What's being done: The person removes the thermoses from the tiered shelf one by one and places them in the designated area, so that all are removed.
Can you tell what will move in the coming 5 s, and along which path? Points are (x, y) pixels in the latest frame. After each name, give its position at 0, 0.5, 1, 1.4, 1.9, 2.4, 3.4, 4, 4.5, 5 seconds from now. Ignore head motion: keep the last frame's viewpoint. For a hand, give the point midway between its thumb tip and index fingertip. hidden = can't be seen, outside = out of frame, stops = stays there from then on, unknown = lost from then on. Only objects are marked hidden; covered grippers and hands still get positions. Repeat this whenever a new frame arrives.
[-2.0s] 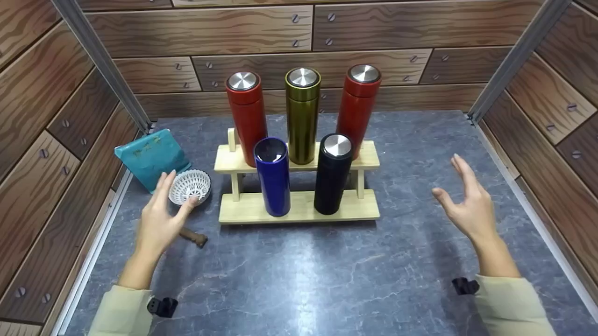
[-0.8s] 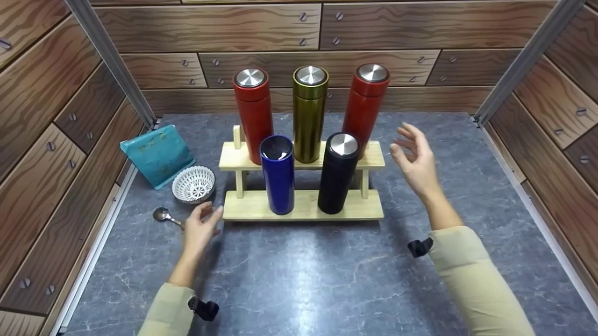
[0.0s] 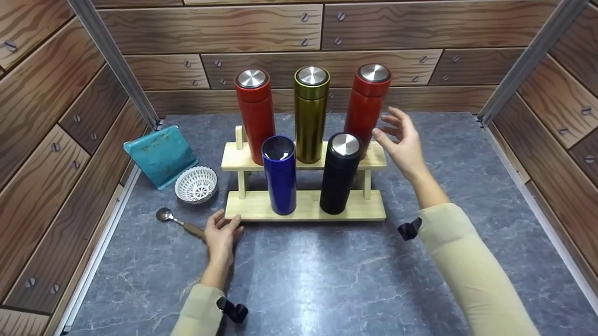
red thermos with steel lid: (364, 110) (364, 110) (364, 110) (372, 110) (388, 111) (408, 109) (427, 122) (417, 137) (414, 145) (407, 150)
right hand: (387, 126) (378, 114) (371, 115) (377, 114) (395, 114) (417, 112) (435, 124) (427, 137) (424, 146) (419, 151)

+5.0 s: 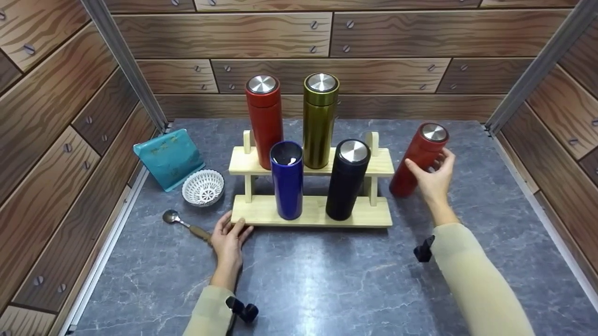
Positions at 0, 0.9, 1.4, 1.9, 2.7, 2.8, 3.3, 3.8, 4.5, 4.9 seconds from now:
right hand: (426, 159) (431, 163) (441, 159) (454, 153) (447, 135) (442, 133) (412, 121) (381, 113) (348, 105) (336, 104)

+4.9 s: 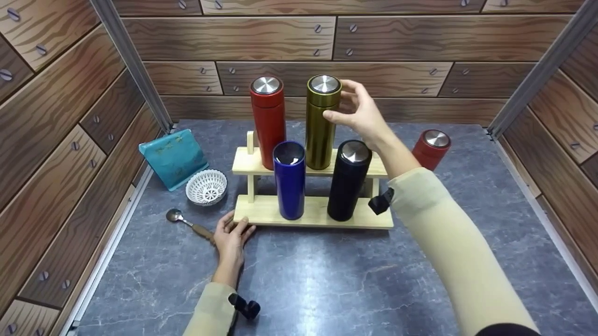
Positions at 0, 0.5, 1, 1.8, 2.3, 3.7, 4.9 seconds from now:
olive-gold thermos with steel lid: (321, 122) (321, 123) (329, 120) (363, 120) (387, 124) (436, 159) (456, 174)
right hand: (339, 106) (330, 105) (341, 102) (376, 103) (402, 106) (456, 144) (477, 162)

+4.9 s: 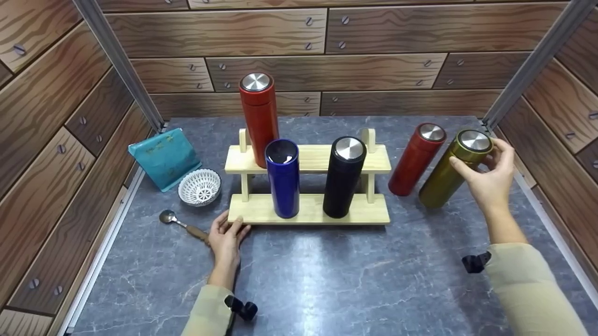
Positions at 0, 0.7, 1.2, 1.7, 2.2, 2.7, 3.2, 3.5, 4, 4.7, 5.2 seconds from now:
olive-gold thermos with steel lid: (452, 169) (443, 166) (437, 163) (437, 177) stops
right hand: (473, 154) (469, 151) (468, 153) (479, 158) (486, 156) (473, 148) (450, 135) (435, 128) (406, 117) (351, 116) (322, 105)

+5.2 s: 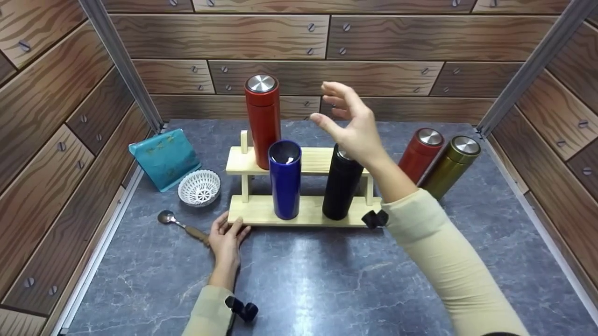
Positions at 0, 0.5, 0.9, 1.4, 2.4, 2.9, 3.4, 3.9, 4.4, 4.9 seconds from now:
red thermos with steel lid: (264, 122) (264, 122) (264, 122) (264, 123) (277, 119) (293, 114) (312, 113) (326, 115) (341, 114) (364, 115)
right hand: (326, 107) (301, 98) (288, 95) (274, 101) (281, 98) (299, 92) (320, 89) (336, 92) (353, 92) (374, 95)

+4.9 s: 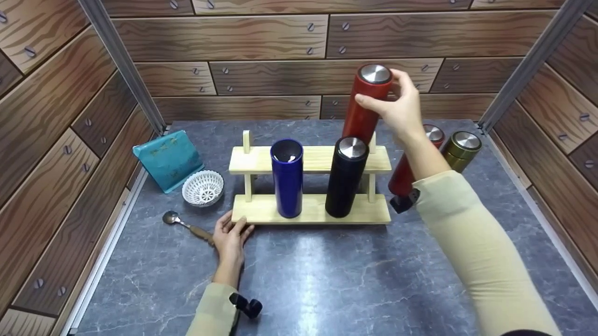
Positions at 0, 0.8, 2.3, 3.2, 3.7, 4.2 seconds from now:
red thermos with steel lid: (364, 113) (392, 126) (452, 166) (481, 176) (489, 173) (484, 174)
right hand: (374, 93) (407, 104) (473, 148) (503, 162) (511, 157) (506, 157)

